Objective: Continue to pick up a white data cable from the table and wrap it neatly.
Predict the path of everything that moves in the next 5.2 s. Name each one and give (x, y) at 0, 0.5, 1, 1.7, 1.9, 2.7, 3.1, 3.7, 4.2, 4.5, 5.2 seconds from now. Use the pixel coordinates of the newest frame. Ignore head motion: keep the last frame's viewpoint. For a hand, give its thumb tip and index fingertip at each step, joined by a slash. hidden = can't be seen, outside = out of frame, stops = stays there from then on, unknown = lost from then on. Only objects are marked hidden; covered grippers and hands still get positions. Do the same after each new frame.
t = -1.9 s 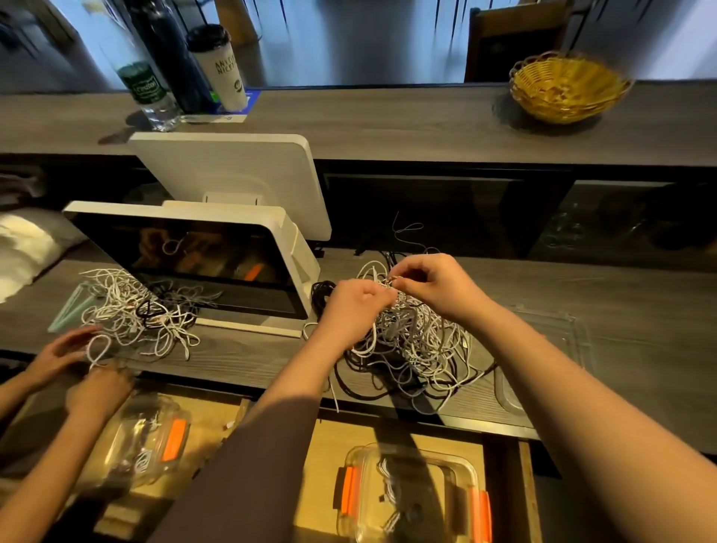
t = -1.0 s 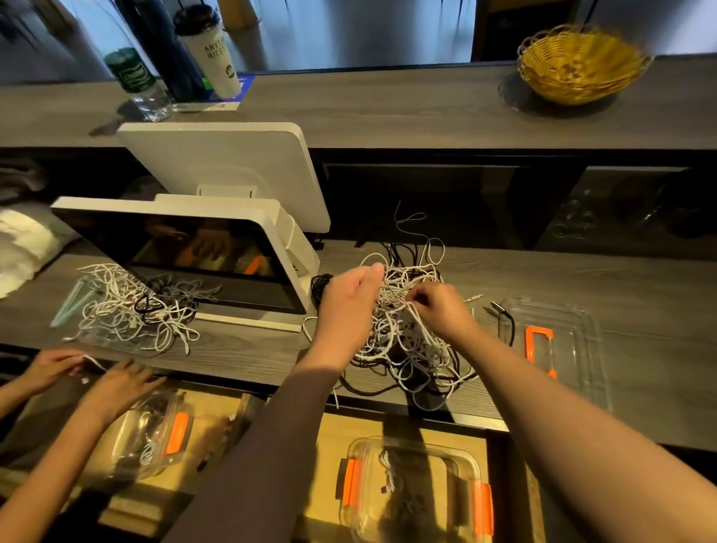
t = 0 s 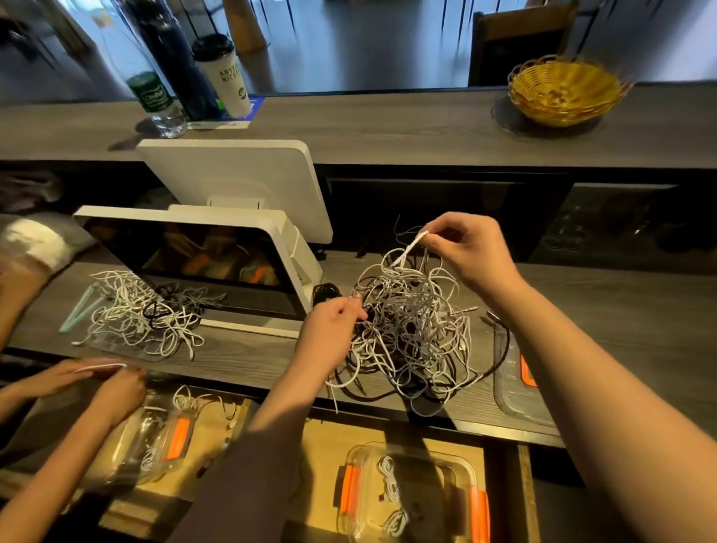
white data cable: (401, 257) (398, 283) (399, 292) (400, 294) (400, 293) (395, 289) (394, 271) (417, 288) (397, 290) (407, 282) (402, 288)
left hand: (356, 294)/(367, 314) (391, 278)/(388, 310) (376, 282)/(379, 315) (414, 286)/(404, 294) (402, 293)/(395, 316) (359, 287)/(355, 321) (352, 314)/(356, 336) (409, 281)/(405, 306) (387, 274)/(379, 305) (391, 276)/(379, 307) (385, 287)/(373, 323)
right hand: (421, 238)/(419, 235) (399, 288)/(401, 289) (415, 306)/(410, 305) (402, 297)/(397, 289) (403, 296)/(400, 293) (427, 291)/(429, 296) (429, 271)/(435, 276) (421, 296)/(426, 294) (401, 301)/(405, 303) (419, 293)/(424, 287) (414, 293)/(418, 294)

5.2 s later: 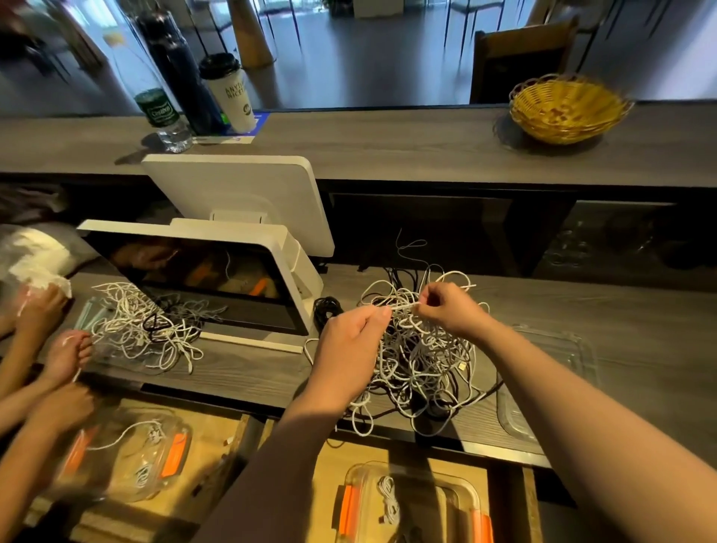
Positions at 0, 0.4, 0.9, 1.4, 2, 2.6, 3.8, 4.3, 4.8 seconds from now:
white data cable: (403, 306) (407, 308) (406, 308) (415, 324) (437, 300) (434, 291) (423, 295) (429, 264) (411, 302)
left hand: (386, 306)/(373, 342) (386, 304)/(371, 342) (376, 303)/(361, 342) (386, 330)/(373, 329) (445, 289)/(417, 321) (429, 273)/(416, 299) (423, 291)/(411, 305) (394, 241)/(392, 263) (397, 271)/(404, 273)
right hand: (415, 310)/(419, 310) (420, 308)/(425, 325) (431, 313)/(436, 314) (444, 302)/(449, 307) (433, 311)/(445, 308) (427, 315)/(444, 313) (422, 302)/(431, 301) (455, 275)/(452, 295) (431, 316)/(420, 314)

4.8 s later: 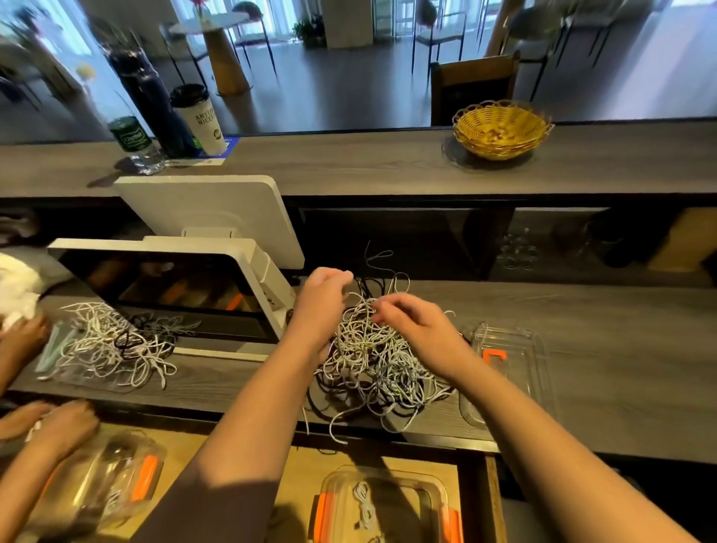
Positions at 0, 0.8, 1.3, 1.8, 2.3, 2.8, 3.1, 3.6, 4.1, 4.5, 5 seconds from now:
white data cable: (361, 298) (419, 362) (432, 370) (431, 360) (392, 359) (371, 361) (358, 362) (329, 355) (310, 379) (327, 366) (353, 351)
left hand: (348, 272)/(354, 274) (407, 334)/(401, 388) (388, 365)/(421, 370) (412, 345)/(419, 369) (386, 342)/(411, 355) (358, 320)/(395, 344) (349, 311)/(380, 320) (320, 306)/(360, 307) (304, 292)/(341, 296) (337, 322)/(382, 357) (379, 364)/(365, 403)
right hand: (377, 309)/(369, 308) (423, 366)/(418, 384) (465, 366)/(458, 384) (447, 368)/(444, 384) (404, 371)/(392, 396) (342, 388)/(352, 414) (327, 405)/(329, 415) (327, 391)/(335, 412) (308, 410)/(319, 429) (314, 370)/(317, 373) (364, 343)/(372, 347)

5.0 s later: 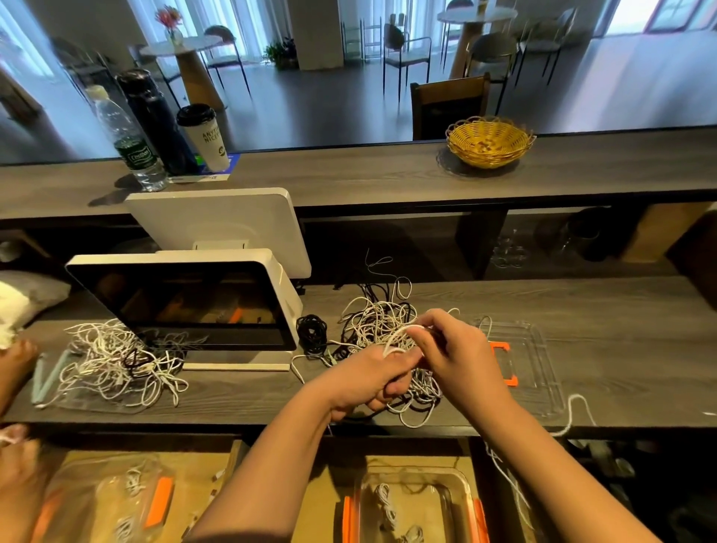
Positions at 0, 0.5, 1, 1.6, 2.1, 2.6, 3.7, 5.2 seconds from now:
white data cable: (397, 338) (391, 350) (373, 362) (412, 384) (430, 396) (407, 374) (394, 383) (419, 374)
left hand: (424, 346)/(413, 383) (374, 310)/(412, 314) (340, 305)/(380, 299) (413, 332)/(441, 375) (456, 396)/(440, 445) (398, 328)/(435, 322) (385, 324)/(415, 323) (407, 331)/(441, 330)
right hand: (405, 331)/(411, 334) (410, 352)/(411, 371) (388, 401)/(392, 419) (417, 372)/(418, 374) (431, 382)/(468, 380) (446, 370)/(442, 388) (396, 412)/(397, 418) (468, 357)/(466, 365)

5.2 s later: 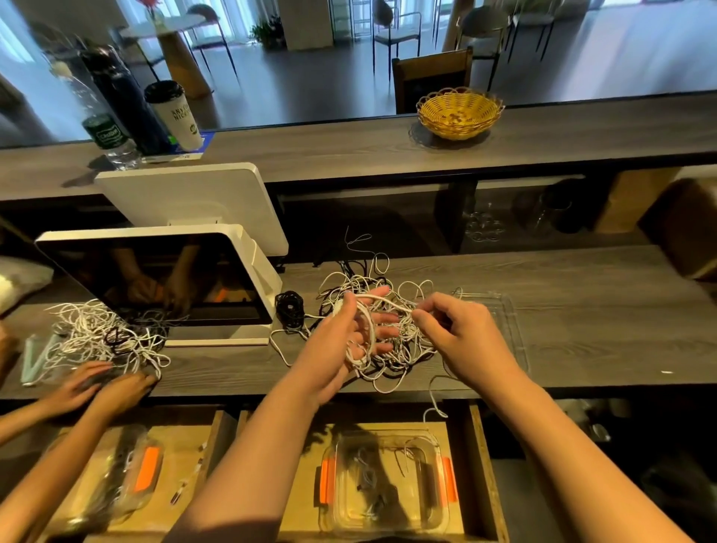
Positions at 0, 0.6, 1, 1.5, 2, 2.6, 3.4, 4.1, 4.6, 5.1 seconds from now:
white data cable: (367, 330) (380, 336) (388, 338) (413, 330) (450, 352) (434, 338) (392, 318) (428, 359) (433, 353) (430, 336)
left hand: (355, 290)/(390, 290) (352, 289)/(381, 276) (354, 287)/(392, 280) (416, 288)/(449, 304) (470, 316)/(472, 354) (441, 308)/(457, 312) (361, 279)/(392, 266) (437, 304)/(468, 354) (456, 353)/(449, 397) (411, 299)/(448, 291)
right hand: (414, 313)/(413, 321) (405, 354)/(403, 363) (403, 374)/(406, 388) (416, 368)/(411, 370) (452, 335)/(451, 318) (470, 312)/(468, 326) (432, 347)/(417, 363) (427, 358)/(424, 357) (440, 339)/(443, 340) (417, 356)/(407, 358)

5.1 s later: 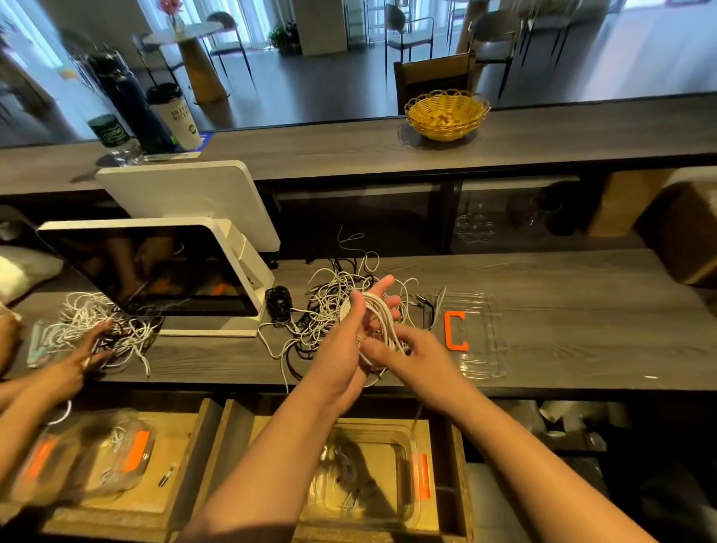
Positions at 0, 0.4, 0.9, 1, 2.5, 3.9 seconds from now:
white data cable: (379, 322) (378, 328) (383, 327) (383, 328) (370, 332) (396, 353)
left hand: (361, 286)/(398, 280) (371, 287)/(408, 282) (374, 289)/(410, 287) (376, 290)/(410, 286) (356, 290)/(351, 333) (386, 301)/(370, 359)
right hand: (363, 340)/(359, 344) (374, 326)/(367, 365) (372, 342)/(371, 352) (371, 343)/(373, 350) (411, 315)/(392, 335) (396, 307)/(389, 307)

